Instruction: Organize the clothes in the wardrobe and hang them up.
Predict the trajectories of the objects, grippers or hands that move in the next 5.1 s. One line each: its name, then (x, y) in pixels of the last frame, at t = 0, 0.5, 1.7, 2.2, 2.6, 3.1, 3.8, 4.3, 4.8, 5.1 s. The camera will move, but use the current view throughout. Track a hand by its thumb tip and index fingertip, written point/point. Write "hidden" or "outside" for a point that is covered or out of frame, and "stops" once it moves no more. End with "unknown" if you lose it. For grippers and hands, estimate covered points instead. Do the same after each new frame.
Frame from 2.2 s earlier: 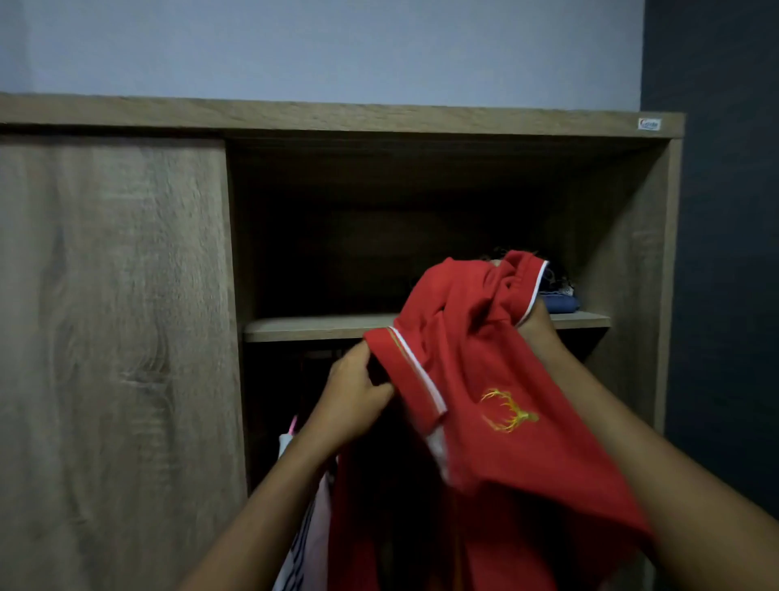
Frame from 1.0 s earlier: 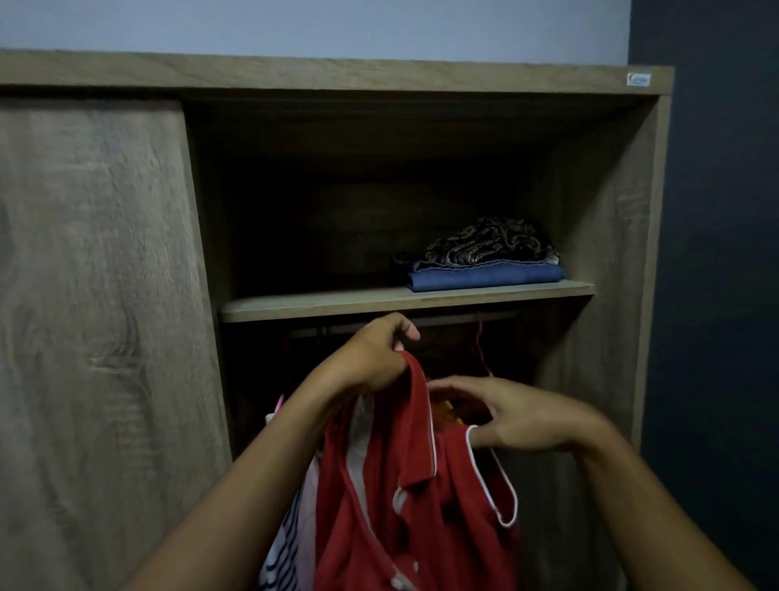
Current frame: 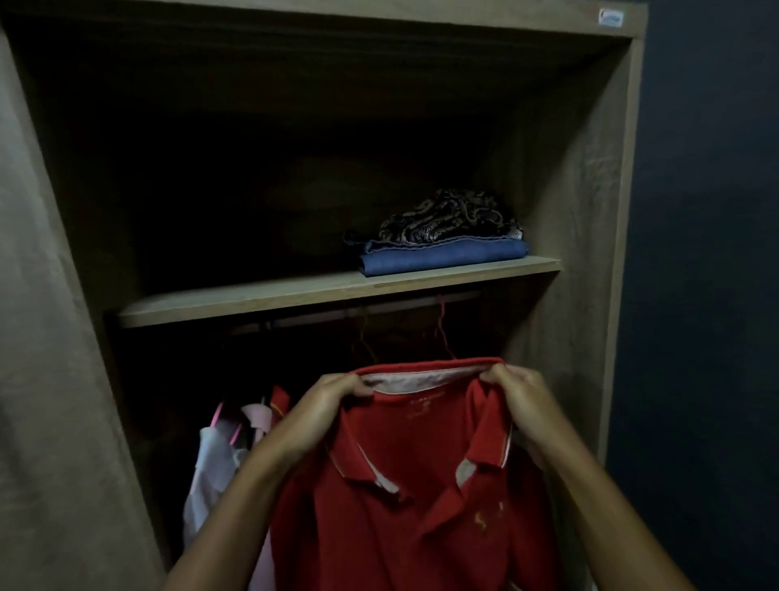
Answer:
red polo shirt with white trim and gold emblem: (420, 518) (400, 486) (396, 503) (492, 556) outside outside outside outside outside outside
pink plastic hanger: (443, 335) (460, 376) (525, 426) (703, 458) outside outside outside outside outside outside
left hand: (372, 395)/(394, 407) (415, 362)/(416, 386) (402, 338)/(390, 368) (468, 348)/(464, 369) (557, 342)/(548, 380) outside (552, 399)/(554, 397) (755, 427)/(656, 414) (624, 411)/(552, 459) (606, 388)/(556, 476)
right hand: (480, 374)/(476, 383) (450, 343)/(458, 342) (519, 427)/(508, 411) (663, 390)/(680, 445) outside outside outside outside outside outside

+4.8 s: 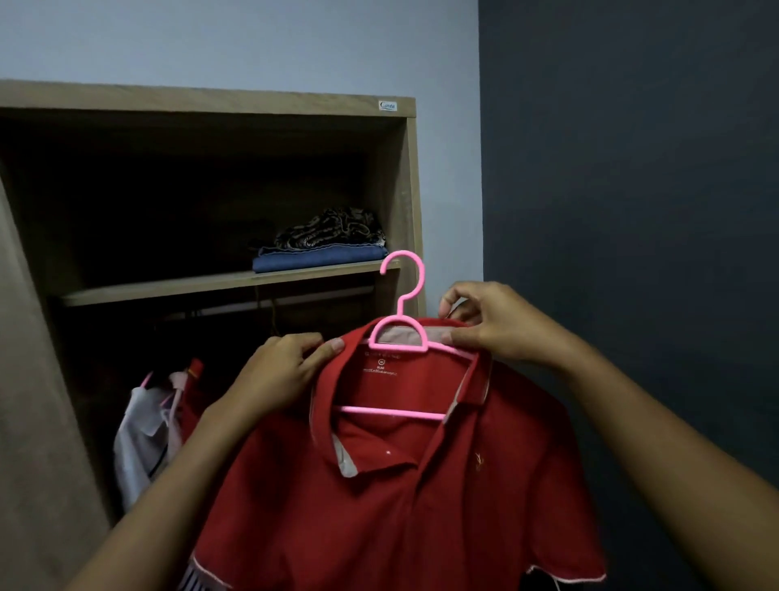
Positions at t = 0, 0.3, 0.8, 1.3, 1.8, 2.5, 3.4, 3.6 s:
red polo shirt with white trim and gold emblem: (402, 506) (406, 510) (421, 505) (406, 456) (335, 419) (341, 428) stops
pink plastic hanger: (398, 350) (397, 362) (373, 368) (347, 365) (331, 309) (321, 314) stops
orange shirt on a hanger: (291, 427) (291, 427) (291, 427) (296, 447) (274, 431) (265, 429) (305, 436) (290, 421)
red shirt with yellow collar trim: (192, 408) (192, 408) (192, 408) (192, 408) (192, 408) (204, 447) (256, 446) (241, 458)
left hand: (339, 339)/(309, 370) (338, 329)/(305, 377) (320, 358)/(308, 394) (311, 370)/(293, 356) (285, 366)/(278, 365) (207, 363)/(185, 363) (243, 353)/(225, 343) (185, 354)/(174, 340)
right hand: (444, 341)/(443, 318) (446, 352)/(448, 349) (430, 373)/(457, 393) (374, 362)/(395, 372) (341, 335)/(341, 346) (279, 341)/(296, 335) (282, 353)/(290, 348) (224, 395)/(236, 401)

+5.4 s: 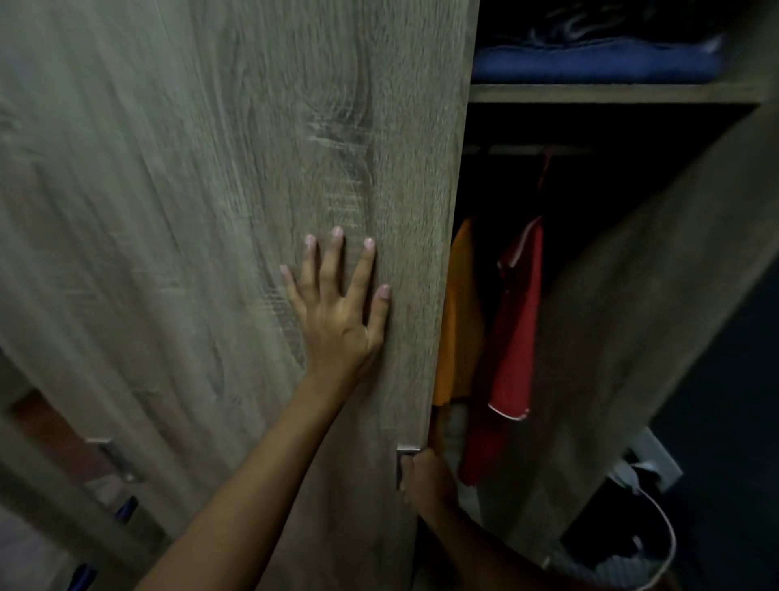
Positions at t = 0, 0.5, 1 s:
wooden sliding wardrobe door: (310, 305) (516, 325) (567, 323)
left hand: (384, 279)/(365, 239) (561, 299)/(549, 246) (605, 301)/(594, 247)
right hand: (409, 454)/(411, 469) (549, 466)/(541, 486) (578, 468)/(573, 483)

